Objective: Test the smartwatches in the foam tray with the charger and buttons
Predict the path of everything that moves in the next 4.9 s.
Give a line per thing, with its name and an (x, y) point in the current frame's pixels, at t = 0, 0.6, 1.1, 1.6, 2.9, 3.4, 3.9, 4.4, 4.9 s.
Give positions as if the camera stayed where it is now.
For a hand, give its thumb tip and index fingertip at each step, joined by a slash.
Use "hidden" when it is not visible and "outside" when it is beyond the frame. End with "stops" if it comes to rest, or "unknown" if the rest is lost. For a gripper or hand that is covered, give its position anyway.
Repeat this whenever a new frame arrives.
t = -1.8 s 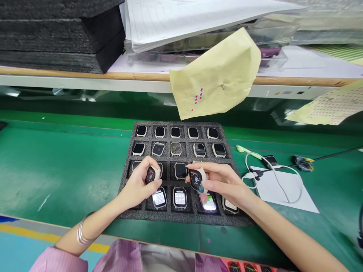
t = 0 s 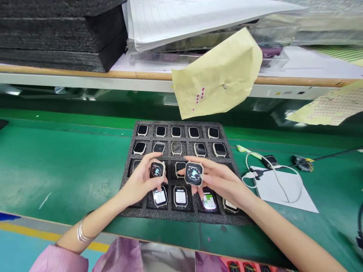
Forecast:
silver square smartwatch: (157, 171) (163, 174) (159, 175) (156, 176) (156, 178) (153, 176) (153, 177) (152, 174) (161, 173)
silver square smartwatch: (194, 174) (194, 177) (189, 176) (192, 180) (196, 181) (196, 179) (197, 179) (200, 179) (192, 177)
left hand: (165, 177)/(163, 156) (162, 180)/(170, 162) (168, 182)/(166, 168) (166, 182)/(163, 173) (163, 185)/(162, 176) (162, 181)/(160, 174) (162, 181)/(159, 174) (161, 179)/(157, 171) (164, 178)/(167, 161)
right hand: (200, 175)/(186, 156) (194, 177)/(184, 155) (194, 178)/(183, 156) (194, 188)/(183, 166) (196, 186)/(184, 166) (197, 186)/(184, 165) (197, 184)/(185, 165) (202, 185)/(189, 164) (195, 178)/(182, 162)

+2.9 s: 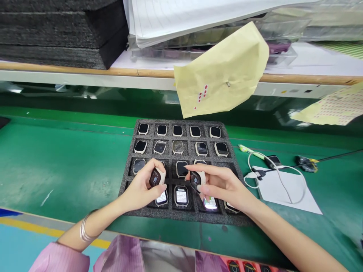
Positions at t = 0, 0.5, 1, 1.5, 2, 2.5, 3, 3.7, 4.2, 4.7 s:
silver square smartwatch: (156, 178) (153, 176) (153, 176) (152, 174) (161, 173) (165, 177) (165, 177) (148, 182) (126, 194) (130, 201)
silver square smartwatch: (197, 181) (197, 178) (198, 179) (201, 178) (193, 176) (193, 178) (193, 179) (229, 173) stops
left hand: (164, 184)/(162, 175) (162, 180)/(160, 173) (163, 180)/(159, 173) (162, 179)/(157, 170) (164, 177)/(168, 160) (164, 182)/(172, 164) (165, 181)/(172, 165) (162, 180)/(165, 170) (139, 195)/(144, 182) (142, 163)/(139, 163)
right hand: (197, 186)/(185, 165) (198, 185)/(185, 164) (198, 184)/(186, 164) (203, 184)/(190, 163) (196, 177)/(183, 161) (195, 180)/(184, 157) (191, 185)/(182, 161) (227, 179)/(223, 160) (194, 167)/(198, 166) (199, 165)/(199, 165)

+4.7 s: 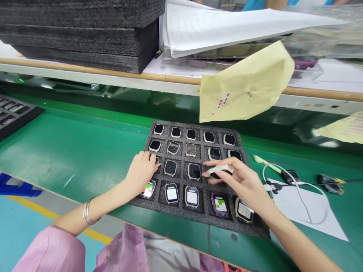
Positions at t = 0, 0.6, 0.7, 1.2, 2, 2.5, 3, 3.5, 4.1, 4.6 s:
silver square smartwatch: (219, 171) (214, 166) (215, 170) (211, 172) (210, 172) (217, 170) (222, 171) (220, 169) (222, 169) (214, 171)
silver square smartwatch: (153, 162) (172, 154) (176, 158) (173, 164) (172, 168) (170, 161) (168, 163) (167, 163) (165, 162) (171, 163)
left hand: (157, 161)/(154, 162) (179, 144)/(183, 146) (185, 151)/(189, 149) (183, 170)/(184, 158) (180, 173)/(184, 158) (177, 168)/(180, 151) (175, 168)/(179, 154) (175, 167)/(178, 153) (174, 165)/(175, 153) (181, 170)/(180, 154)
right hand: (217, 168)/(215, 169) (218, 166)/(205, 150) (215, 172)/(202, 158) (214, 175)/(199, 159) (210, 173)/(198, 159) (217, 174)/(206, 156) (221, 175)/(211, 156) (220, 174)/(210, 155) (220, 174)/(210, 155) (217, 173)/(202, 154)

